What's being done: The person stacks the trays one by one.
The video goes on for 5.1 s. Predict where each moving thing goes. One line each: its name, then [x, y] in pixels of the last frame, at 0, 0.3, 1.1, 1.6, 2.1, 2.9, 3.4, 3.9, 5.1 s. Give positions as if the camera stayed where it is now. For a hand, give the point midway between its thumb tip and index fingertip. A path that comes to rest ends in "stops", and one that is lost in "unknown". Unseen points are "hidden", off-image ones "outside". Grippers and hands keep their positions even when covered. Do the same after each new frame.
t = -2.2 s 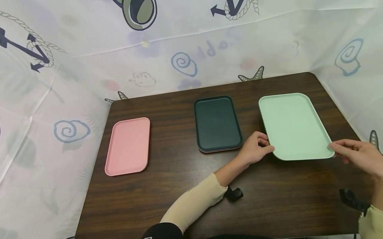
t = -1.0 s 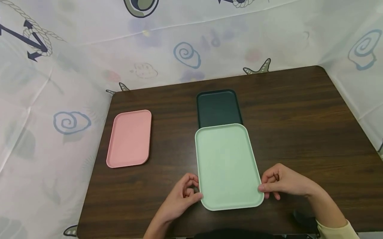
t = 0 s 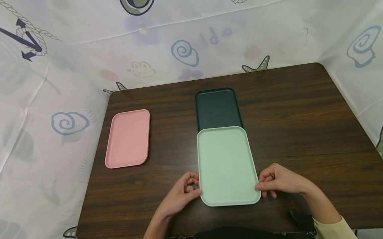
mint green tray: [227, 166] [227, 162] [223, 148] [224, 142] [222, 134] [221, 124] [220, 120] [219, 116] [219, 114]
left hand: [196, 185] [196, 181] [195, 167] [195, 160] [194, 151] [194, 140] [193, 135] [193, 131] [193, 129]
right hand: [255, 189] [254, 185] [248, 169] [246, 162] [244, 153] [241, 141] [239, 135] [238, 132] [238, 129]

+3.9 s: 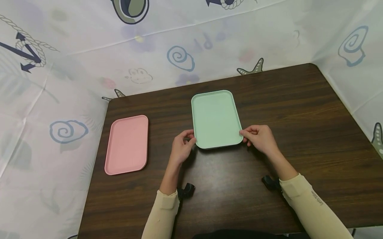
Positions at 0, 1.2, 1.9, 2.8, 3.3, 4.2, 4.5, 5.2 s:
left hand: [191, 135] [191, 133] [191, 135] [182, 166] [157, 178] [102, 173] [102, 169] [108, 173]
right hand: [236, 134] [235, 131] [235, 132] [220, 142] [177, 168] [147, 167] [145, 165] [146, 162]

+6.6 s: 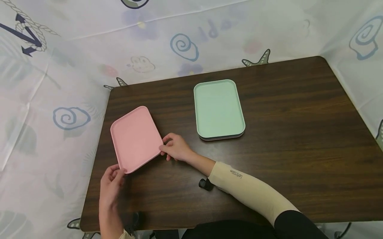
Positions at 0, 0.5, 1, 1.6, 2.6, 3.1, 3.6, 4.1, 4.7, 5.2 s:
pink tray: [136, 139] [143, 135] [166, 128] [203, 135] [224, 150] [221, 145] [218, 139] [218, 132] [218, 121] [218, 111]
left hand: [119, 167] [123, 164] [145, 159] [177, 165] [197, 177] [195, 172] [193, 164] [192, 157] [193, 144] [192, 134]
right hand: [156, 145] [167, 147] [192, 144] [228, 158] [248, 172] [245, 167] [241, 159] [240, 151] [239, 139] [239, 130]

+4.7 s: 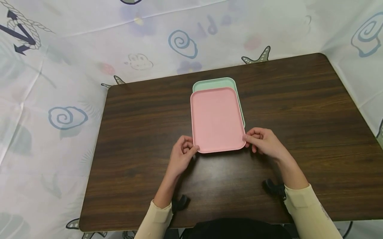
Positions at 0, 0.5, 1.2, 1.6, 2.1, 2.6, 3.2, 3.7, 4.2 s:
pink tray: [217, 120] [218, 110] [217, 106] stops
left hand: [192, 144] [191, 133] [191, 128] stops
right hand: [239, 139] [238, 129] [236, 123] [236, 122] stops

